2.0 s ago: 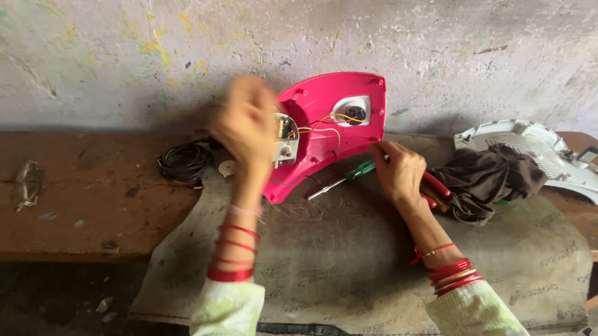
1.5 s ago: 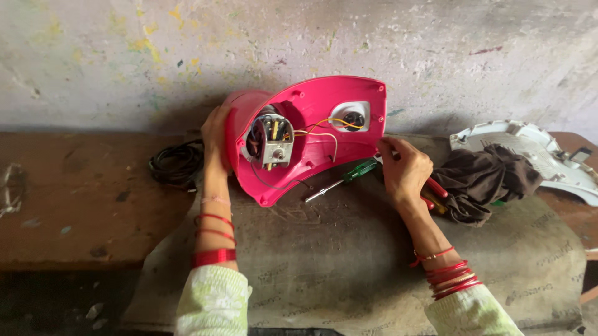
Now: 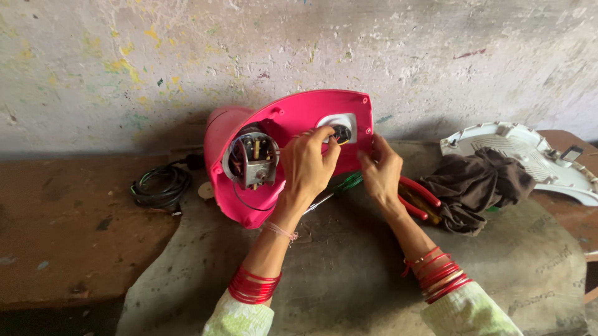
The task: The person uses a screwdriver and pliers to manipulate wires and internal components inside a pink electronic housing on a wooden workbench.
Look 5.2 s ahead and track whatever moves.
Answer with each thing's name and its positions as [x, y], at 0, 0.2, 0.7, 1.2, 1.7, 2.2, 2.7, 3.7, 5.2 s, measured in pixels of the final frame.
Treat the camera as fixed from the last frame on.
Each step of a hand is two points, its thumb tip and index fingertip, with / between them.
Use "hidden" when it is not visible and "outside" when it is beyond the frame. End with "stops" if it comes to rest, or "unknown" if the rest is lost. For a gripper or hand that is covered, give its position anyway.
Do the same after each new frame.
pink plastic appliance housing: [285, 149] [283, 153] [279, 159] [272, 160] [255, 162] [264, 161] stops
left hand: [335, 138]/[332, 131] [325, 137]/[325, 127] [356, 178]/[347, 184] [350, 161]/[329, 146] [329, 164]/[314, 151] [342, 169]/[322, 159] [334, 169]/[320, 160] [333, 170]/[318, 161] [332, 177]/[319, 168]
right hand: [360, 151]/[368, 134] [356, 151]/[366, 153] [373, 154]/[369, 162] [363, 165]/[363, 164] [353, 157]/[340, 165] [344, 158]/[334, 160] [340, 167]/[330, 166] [335, 165]/[322, 163] [341, 174]/[334, 161]

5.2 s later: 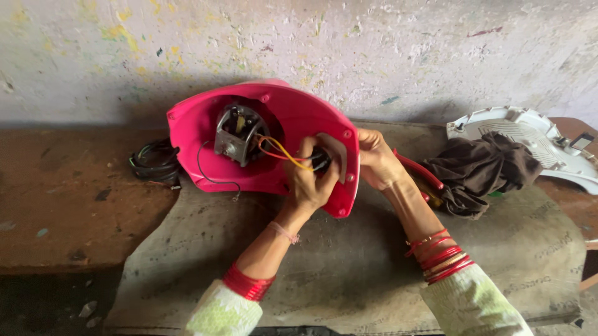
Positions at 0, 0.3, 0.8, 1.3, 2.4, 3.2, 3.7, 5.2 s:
pink plastic appliance housing: [265, 142] [273, 140] [275, 135] [275, 129] [278, 131] [271, 134] stops
green-handled screwdriver: [309, 214] [309, 214] [309, 214] [309, 214] [309, 214] [309, 214] [309, 214] [381, 157]
left hand: [338, 157]/[325, 148] [332, 160]/[329, 157] [318, 150]/[318, 150] [299, 163]/[277, 157] [306, 181]/[301, 159] [302, 182]/[296, 156] stops
right hand: [348, 154]/[341, 140] [352, 165]/[349, 157] [339, 165]/[337, 156] [317, 174]/[326, 157] [323, 171]/[326, 176] [389, 144]/[393, 141] [412, 161]/[409, 154] [397, 152]/[393, 138]

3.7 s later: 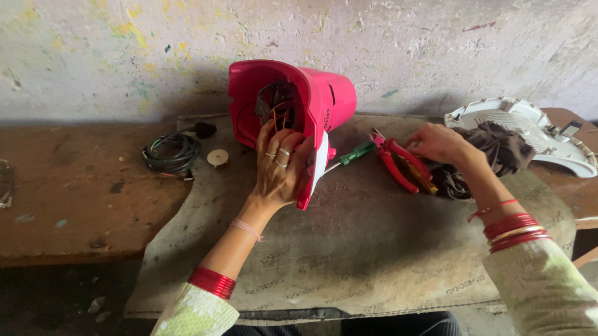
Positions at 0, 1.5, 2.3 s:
green-handled screwdriver: [347, 159] [390, 130] [366, 173]
right hand: [409, 148]/[406, 142] [399, 133]/[395, 122] [395, 140]/[395, 136]

